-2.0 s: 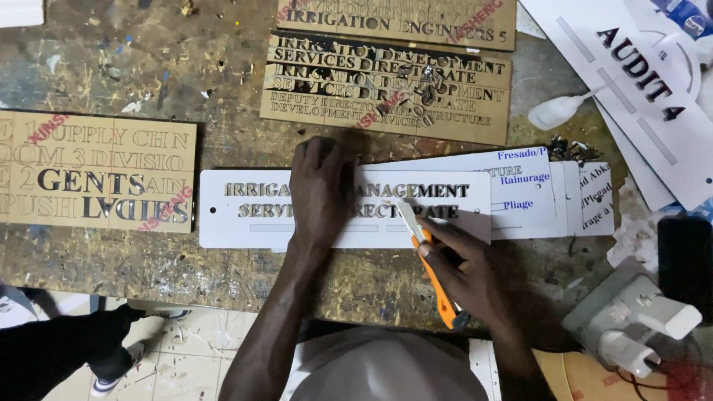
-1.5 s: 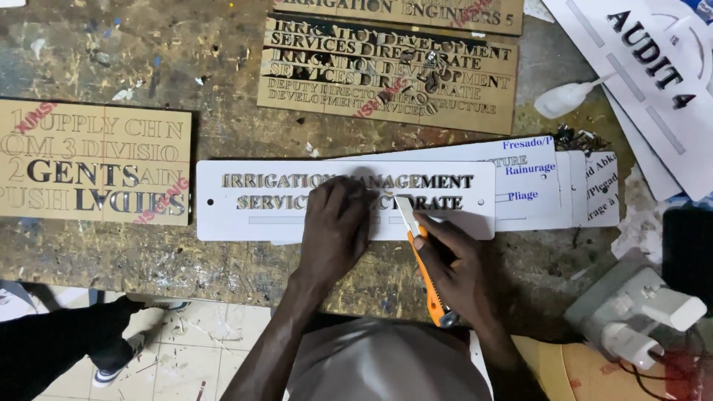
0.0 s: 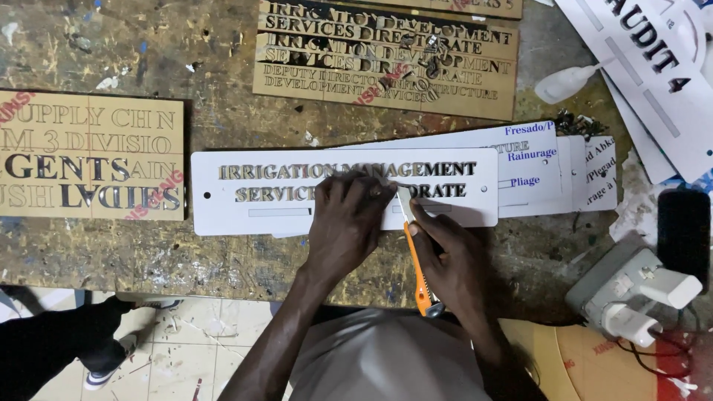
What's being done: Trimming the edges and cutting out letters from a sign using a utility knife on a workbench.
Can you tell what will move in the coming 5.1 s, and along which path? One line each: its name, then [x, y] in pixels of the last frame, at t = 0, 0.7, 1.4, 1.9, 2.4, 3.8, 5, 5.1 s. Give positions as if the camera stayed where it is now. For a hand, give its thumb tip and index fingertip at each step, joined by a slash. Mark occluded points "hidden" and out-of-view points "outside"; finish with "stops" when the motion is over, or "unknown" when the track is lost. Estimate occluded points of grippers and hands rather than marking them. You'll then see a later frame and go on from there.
orange utility knife: [417, 252] [406, 261] [439, 243] [418, 245] [417, 251] stops
left hand: [381, 211]/[395, 191] [373, 213]/[380, 205] [355, 155]/[352, 118] [372, 198]/[376, 193] [378, 196]/[374, 190] [379, 196]/[376, 192] [385, 191]/[378, 181] [383, 191]/[378, 184]
right hand: [413, 231]/[410, 206] [403, 249]/[394, 218] [431, 243]/[434, 198] [408, 244]/[412, 207] [405, 246]/[410, 213] [403, 244]/[408, 205] [401, 249]/[405, 208] [400, 251]/[405, 214]

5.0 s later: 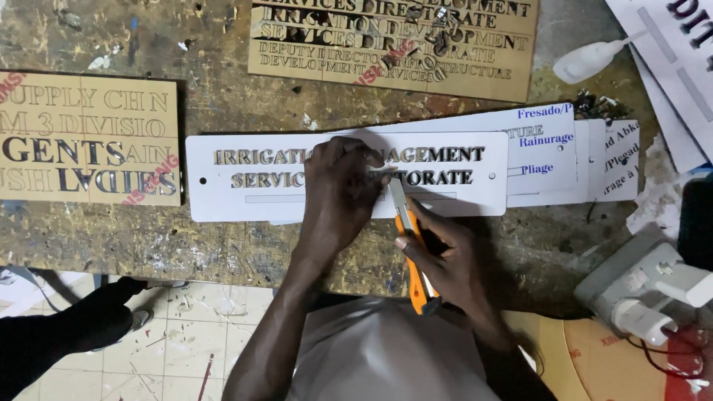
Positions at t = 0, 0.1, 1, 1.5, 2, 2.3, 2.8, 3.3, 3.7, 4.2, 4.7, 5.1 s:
orange utility knife: [413, 245] [414, 243] [411, 244] [404, 245] [408, 243] [411, 231] [415, 232] [415, 235] [396, 248] [390, 248] stops
left hand: [386, 179]/[379, 169] [384, 179]/[379, 171] [380, 184]/[382, 176] [381, 182]/[380, 172] [378, 182]/[379, 170] [372, 184]/[380, 173] [382, 222]/[383, 211] [383, 223]/[384, 209] [370, 203]/[378, 192] [371, 201]/[380, 185] [373, 205]/[388, 189] [382, 216]/[392, 187]
right hand: [402, 240]/[408, 197] [401, 241]/[407, 203] [397, 242]/[408, 197] [396, 239]/[407, 200] [406, 237]/[418, 200] [412, 249]/[430, 196] [424, 241]/[437, 199] [418, 247]/[426, 204] [399, 258]/[412, 212] [390, 257]/[401, 215] [387, 260]/[395, 219] [387, 262]/[394, 218]

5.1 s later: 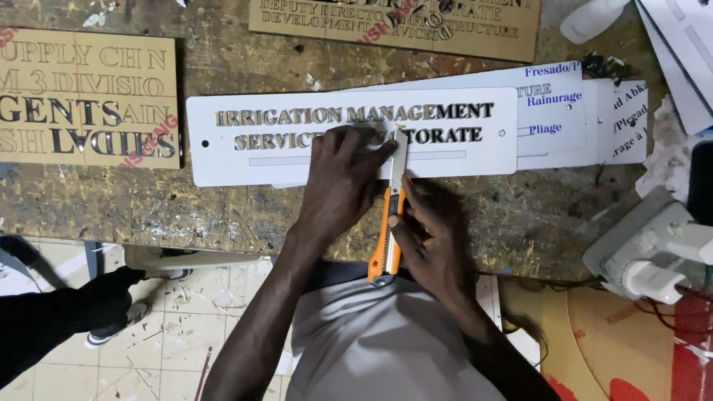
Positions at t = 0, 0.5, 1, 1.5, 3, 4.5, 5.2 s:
orange utility knife: [392, 208] [401, 202] [398, 210] [418, 192] [451, 133] [407, 199] [396, 199]
left hand: [386, 178]/[396, 146] [372, 160]/[390, 144] [381, 153]/[389, 146] [387, 148]/[392, 139] [350, 93]/[374, 53] [391, 158]/[383, 132] [386, 155]/[384, 134]
right hand: [392, 220]/[400, 174] [403, 221]/[414, 176] [400, 222]/[413, 179] [422, 208]/[439, 162] [451, 150]/[474, 104] [390, 222]/[396, 173] [377, 217]/[387, 168]

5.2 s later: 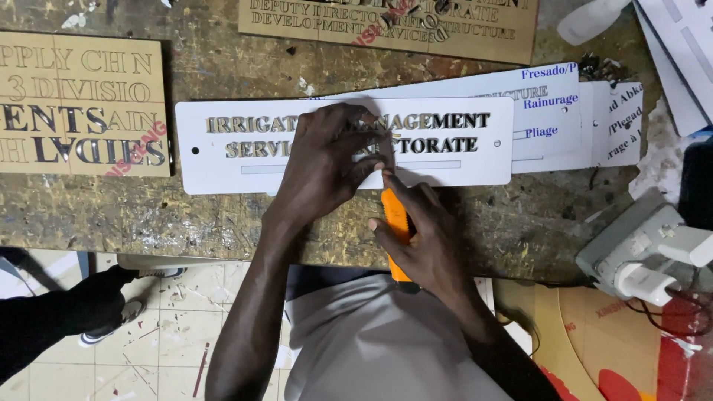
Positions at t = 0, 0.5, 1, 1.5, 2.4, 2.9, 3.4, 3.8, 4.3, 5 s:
orange utility knife: [393, 207] [392, 210] [391, 209] [424, 197] [439, 181] [439, 181] [437, 183] [436, 184] [450, 189] [482, 163]
white Irrigation Management Services Directorate sign: [344, 144] [344, 144] [344, 144] [344, 144] [352, 142] [353, 142] [354, 143] [355, 140] [352, 142] [357, 132]
left hand: [382, 163]/[381, 141] [384, 162]/[380, 143] [382, 163]/[379, 144] [383, 148]/[384, 136] [392, 139]/[393, 135] [389, 144]/[391, 139] [394, 142]/[395, 139] [367, 63]/[365, 43] [380, 156]/[372, 107] [382, 159]/[413, 139]
right hand: [374, 226]/[384, 176] [371, 222]/[381, 171] [369, 220]/[382, 170] [407, 208]/[425, 164] [428, 195]/[444, 148] [430, 193]/[443, 147] [428, 192]/[442, 147] [424, 193]/[438, 152] [442, 192]/[454, 150] [476, 170]/[496, 139]

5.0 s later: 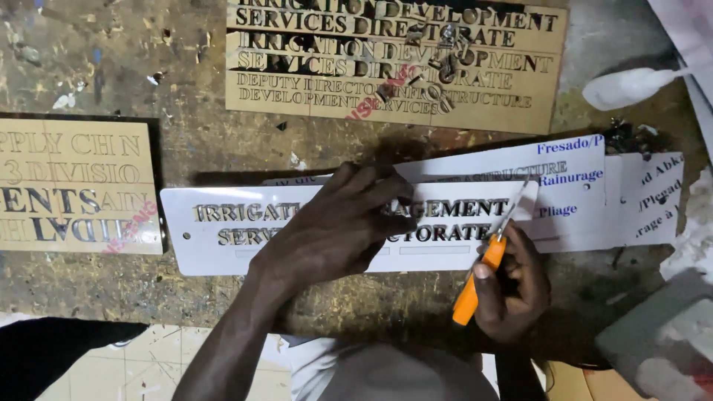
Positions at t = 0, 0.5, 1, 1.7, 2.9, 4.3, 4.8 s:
orange utility knife: [490, 256] [488, 251] [455, 294] [444, 302] [442, 303] [446, 301] [449, 297]
left hand: [379, 250]/[413, 232] [371, 186]/[370, 172] [411, 227]/[418, 207] [409, 240]/[413, 223] [405, 243]/[427, 229] [408, 230]/[424, 221] [408, 231]/[430, 217]
right hand: [483, 265]/[508, 229] [482, 260]/[505, 221] [440, 287]/[444, 253] [454, 294]/[450, 247] [454, 294]/[449, 245] [457, 295]/[449, 245] [461, 291]/[451, 240]

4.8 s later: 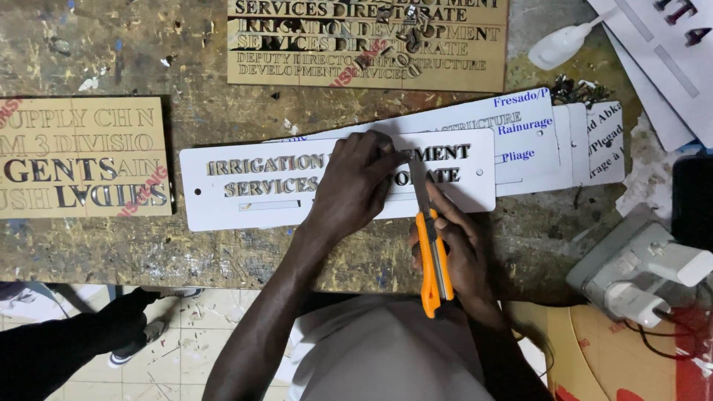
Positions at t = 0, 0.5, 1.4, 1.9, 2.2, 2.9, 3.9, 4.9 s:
orange utility knife: [429, 234] [433, 231] [430, 215] [429, 214] [442, 215] [441, 211] [415, 214] [418, 219]
left hand: [388, 176]/[406, 161] [389, 175]/[410, 157] [359, 138]/[365, 110] [353, 123]/[366, 117] [367, 149]/[379, 137] [321, 112]/[323, 114] [370, 137]/[380, 125] [389, 161]/[416, 153]
right hand: [438, 224]/[427, 185] [443, 221]/[434, 180] [438, 207]/[424, 167] [435, 206]/[419, 169] [448, 206]/[434, 168] [438, 215]/[437, 170] [396, 217]/[403, 180] [397, 217]/[408, 180]

